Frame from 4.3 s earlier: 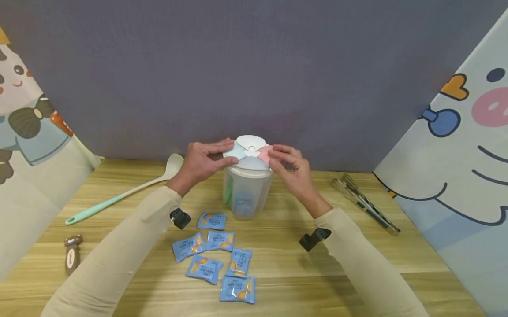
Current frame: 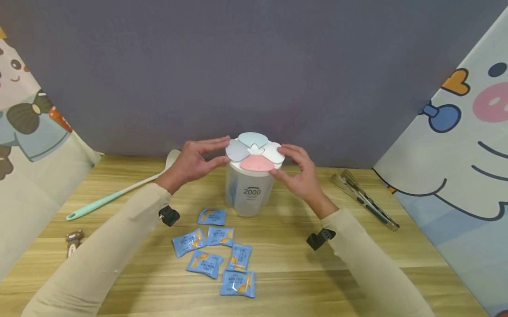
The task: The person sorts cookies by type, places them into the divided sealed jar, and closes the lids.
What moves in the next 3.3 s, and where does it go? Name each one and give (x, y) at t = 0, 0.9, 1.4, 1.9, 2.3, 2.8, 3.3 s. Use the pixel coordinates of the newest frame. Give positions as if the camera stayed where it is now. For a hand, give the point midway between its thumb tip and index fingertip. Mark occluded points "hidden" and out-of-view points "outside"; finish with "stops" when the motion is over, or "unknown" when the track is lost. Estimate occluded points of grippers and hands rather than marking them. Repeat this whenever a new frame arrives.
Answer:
right hand: (277, 162) (274, 169) (272, 167) (273, 167) (275, 156) (274, 149) (274, 149)

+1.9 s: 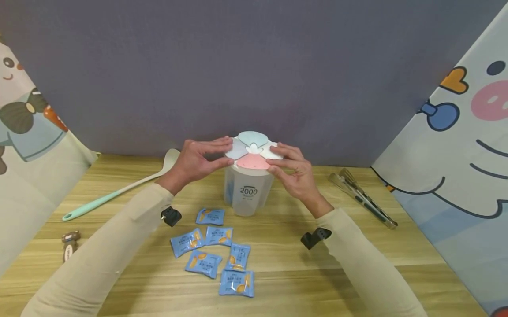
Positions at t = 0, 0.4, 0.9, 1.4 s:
right hand: (271, 166) (274, 155) (272, 148) (272, 148)

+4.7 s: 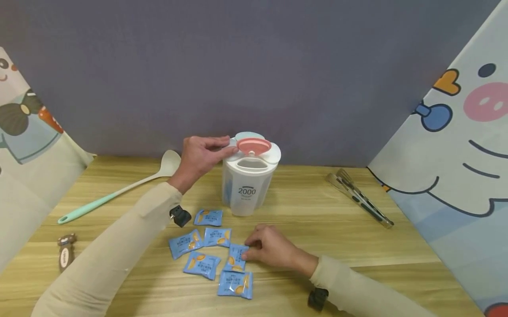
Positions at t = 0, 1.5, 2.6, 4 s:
blue cookie packet: (237, 257) (254, 223) (275, 164) (261, 160)
right hand: (244, 254) (270, 217) (294, 158) (277, 157)

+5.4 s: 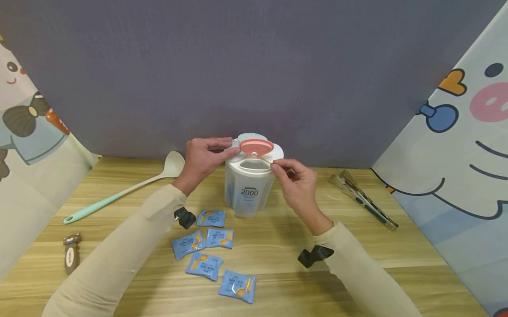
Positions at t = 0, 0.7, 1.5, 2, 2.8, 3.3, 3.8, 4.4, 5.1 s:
blue cookie packet: (237, 286) (237, 286) (237, 286) (240, 293) (239, 294) (241, 295) (244, 263) (270, 194) (272, 159)
right hand: (275, 167) (247, 228) (250, 281) (250, 275) (245, 282) (253, 283) (262, 258) (285, 188) (290, 152)

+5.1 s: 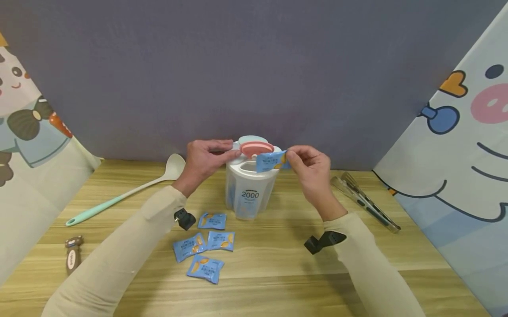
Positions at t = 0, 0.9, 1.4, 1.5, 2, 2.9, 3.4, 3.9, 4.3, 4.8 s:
blue cookie packet: (272, 161) (258, 163) (255, 165) (255, 166) hidden hidden hidden hidden hidden hidden
right hand: (290, 153) (273, 153) (268, 156) (268, 156) (267, 166) (228, 230) (231, 235) (230, 240) (231, 242) (237, 239)

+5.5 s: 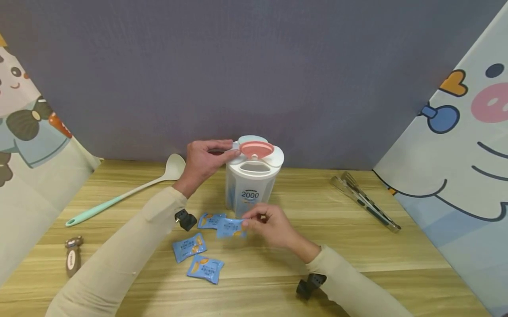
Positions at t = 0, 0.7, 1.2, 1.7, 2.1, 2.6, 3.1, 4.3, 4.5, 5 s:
blue cookie packet: (232, 228) (244, 207) (262, 170) (267, 157) (265, 157) (264, 161) (263, 162) hidden hidden hidden
right hand: (245, 225) (260, 204) (281, 170) (285, 156) (283, 154) (280, 154) (277, 151) (281, 149) (279, 147) (275, 151)

